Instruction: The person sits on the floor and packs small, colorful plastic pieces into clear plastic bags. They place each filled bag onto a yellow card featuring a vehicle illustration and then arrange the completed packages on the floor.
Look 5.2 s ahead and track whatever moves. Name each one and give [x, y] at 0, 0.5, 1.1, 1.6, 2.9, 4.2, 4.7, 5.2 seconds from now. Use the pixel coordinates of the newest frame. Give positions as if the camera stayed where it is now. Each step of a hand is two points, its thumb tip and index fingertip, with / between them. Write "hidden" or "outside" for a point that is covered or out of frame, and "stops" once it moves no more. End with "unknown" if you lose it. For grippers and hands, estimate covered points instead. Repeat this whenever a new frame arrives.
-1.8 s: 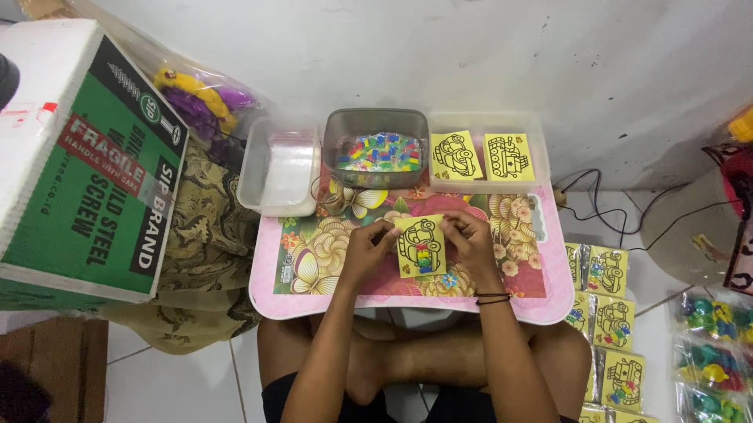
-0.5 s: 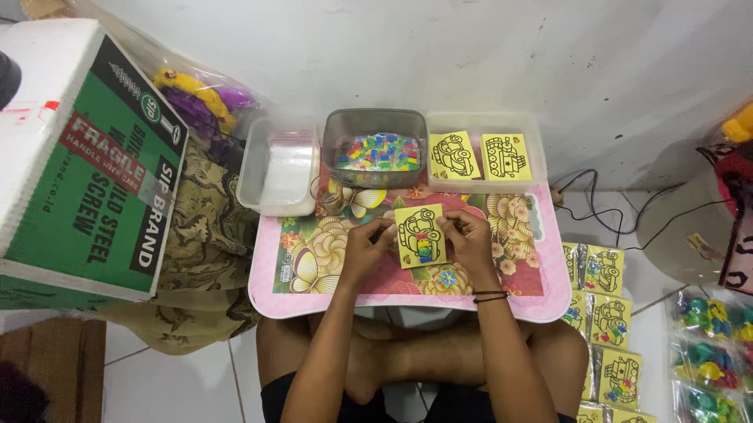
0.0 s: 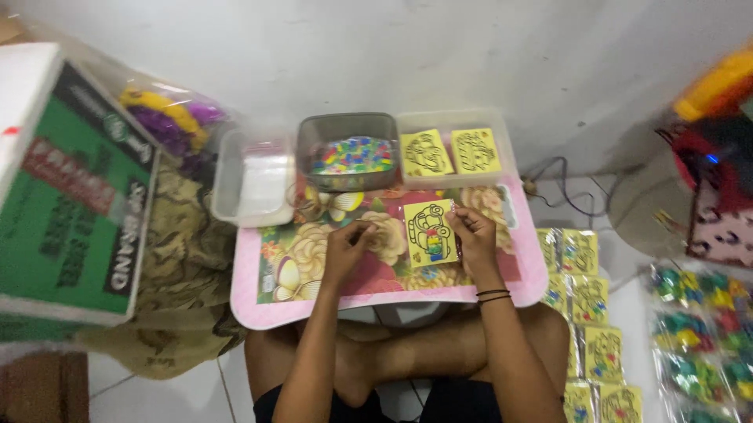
bagged yellow vehicle card with colorful pieces: [431, 233] [628, 282] [641, 359] [597, 412] [581, 398] hidden hidden hidden
right hand: [445, 212]/[445, 218] [661, 269]/[668, 265] [671, 352]/[669, 353] [618, 406]/[614, 404] [558, 415]/[573, 392] [445, 264]/[470, 265] [442, 265]/[469, 268] [437, 269]/[467, 271]

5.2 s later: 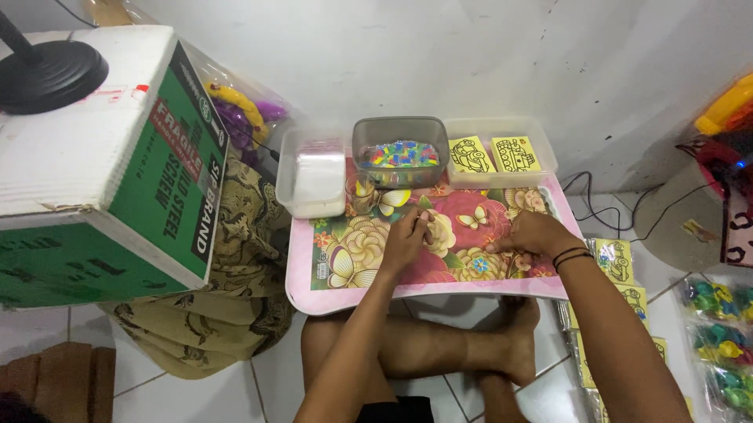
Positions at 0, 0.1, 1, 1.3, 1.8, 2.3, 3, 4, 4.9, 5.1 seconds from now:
clear plastic bag: hidden hidden hidden hidden hidden [322, 162] [416, 139] [474, 156] [469, 162] [473, 163]
left hand: [427, 215]/[435, 221] [427, 216]/[435, 222] [432, 208]/[440, 214] [413, 181]/[421, 176] [328, 182]/[323, 184] [328, 177]/[321, 177] [411, 157]/[409, 140] [456, 171]/[444, 153] [452, 168]/[450, 180] [447, 167]/[442, 186]
right hand: [489, 255]/[517, 258] [491, 250]/[520, 255] [479, 245]/[484, 232] [482, 243]/[472, 233] [481, 248]/[473, 236] [479, 260]/[471, 233] [471, 110]/[457, 141] [500, 139]/[497, 142] [494, 136]/[497, 140] [495, 136]/[496, 136]

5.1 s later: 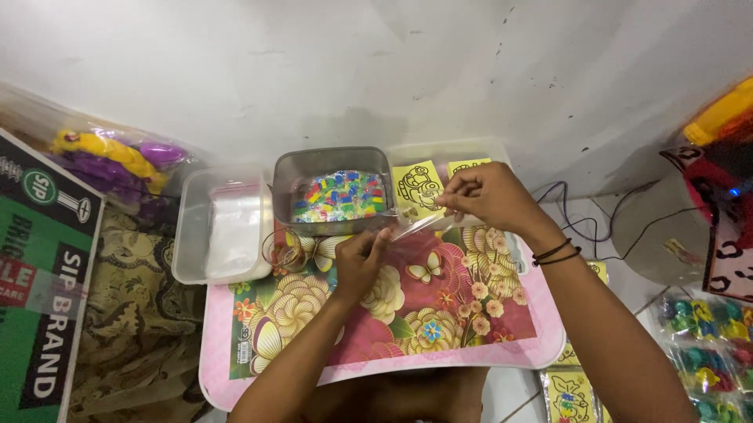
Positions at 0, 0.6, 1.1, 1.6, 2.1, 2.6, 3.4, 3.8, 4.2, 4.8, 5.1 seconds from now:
clear plastic bag: [415, 230] [411, 226] [401, 226] [396, 226] [396, 224] [394, 225] [392, 217] [397, 208] stops
yellow card with car drawing: [418, 188] [418, 188] [418, 188] [418, 188] [419, 191] [430, 171] [460, 158] [462, 155] [457, 165] [448, 175] [456, 166]
left hand: [386, 233]/[382, 253] [390, 234]/[387, 260] [380, 229]/[381, 257] [376, 228]/[378, 255] [375, 230]/[381, 255] [374, 230]/[380, 253] [373, 229]/[373, 254] stops
right hand: [440, 201]/[441, 198] [430, 189]/[414, 208] [461, 171]/[461, 164] [450, 189]/[462, 171] [436, 197]/[446, 196] [443, 173]/[446, 166] [486, 153]/[495, 130] [488, 157]/[504, 137] [480, 166]/[497, 144] [474, 172]/[487, 147] [480, 166]/[498, 142]

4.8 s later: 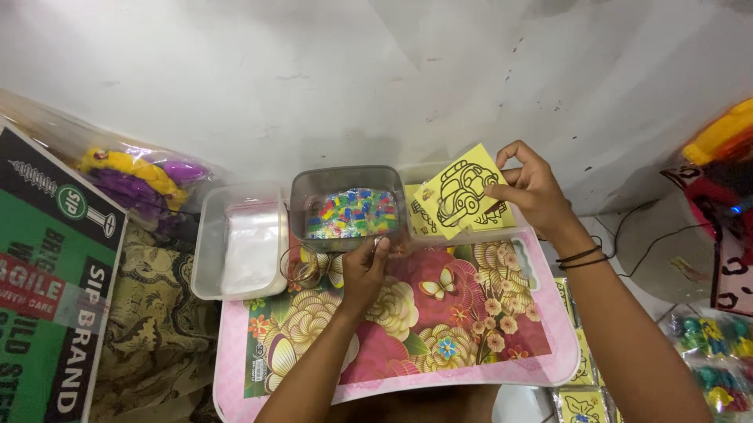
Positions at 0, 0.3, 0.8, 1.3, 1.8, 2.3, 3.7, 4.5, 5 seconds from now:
clear plastic bag: [408, 226] [409, 224] [414, 228] [422, 227] [430, 234] [416, 242] [427, 257] [425, 269] [427, 260]
yellow card with car drawing: [461, 192] [469, 183] [462, 197] [426, 224] [431, 234] [413, 243] [426, 257] [425, 269] [426, 260]
left hand: [382, 242]/[386, 260] [383, 240]/[384, 264] [392, 238]/[396, 257] [408, 248]/[412, 251] [410, 254]/[409, 233] [405, 252]/[402, 236] [416, 266]/[410, 269] [414, 267]/[405, 277] [418, 268]/[414, 271]
right hand: [485, 189]/[497, 166] [492, 183]/[508, 160] [490, 195]/[496, 172] [453, 204]/[453, 199] [449, 222]/[446, 199] [447, 222]/[434, 210] [426, 185]/[415, 172] [343, 236]/[381, 235] [359, 202]/[374, 222]

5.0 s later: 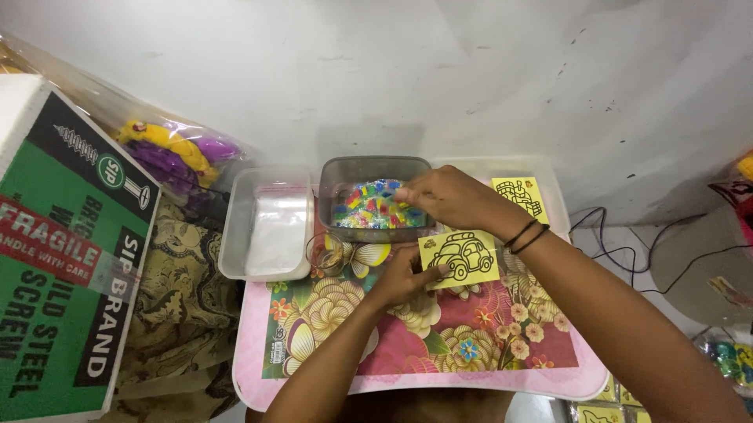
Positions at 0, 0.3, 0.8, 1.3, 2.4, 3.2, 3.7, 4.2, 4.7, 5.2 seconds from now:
small packet of colorful pieces: [404, 199] [415, 191] [427, 191] [434, 201] [525, 187] [485, 231] [466, 237] [459, 243] [454, 249] [443, 243]
right hand: [398, 193]/[409, 215] [423, 199]/[408, 190] [445, 199]/[434, 180] [437, 203]/[430, 176] [534, 184]/[534, 166] [504, 233]/[505, 214] [481, 235]/[477, 217] [471, 243]/[469, 236] [474, 248]/[464, 239] [462, 245]/[460, 240]

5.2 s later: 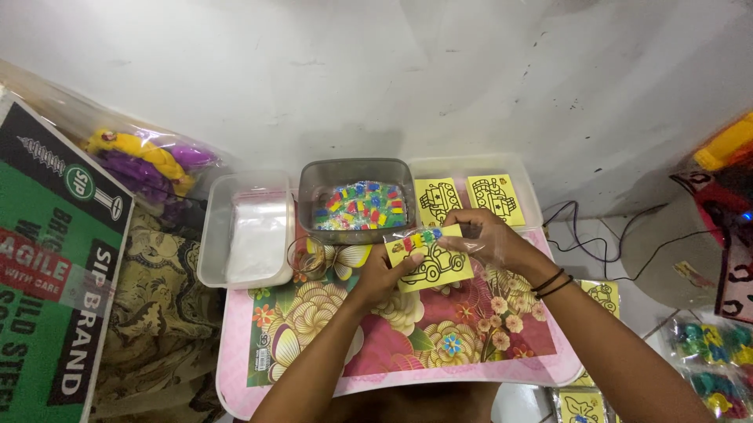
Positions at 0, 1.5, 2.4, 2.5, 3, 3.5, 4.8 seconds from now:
clear plastic bag: [438, 256] [440, 257] [439, 258] [439, 258] [440, 256] [441, 256] [431, 238]
yellow card with car drawing: [431, 260] [433, 261] [431, 261] [432, 261] [433, 260] [434, 259] [429, 238]
left hand: [427, 257]/[424, 260] [423, 250]/[430, 255] [422, 247]/[425, 265] [422, 247]/[425, 264] [424, 246]/[432, 257] [423, 249]/[432, 255] [389, 262]/[390, 260]
right hand: [438, 242]/[437, 237] [437, 236]/[435, 237] [433, 241]/[433, 238] [434, 238]/[433, 237] [435, 233]/[437, 237] [434, 232]/[442, 232] [333, 250]/[316, 255]

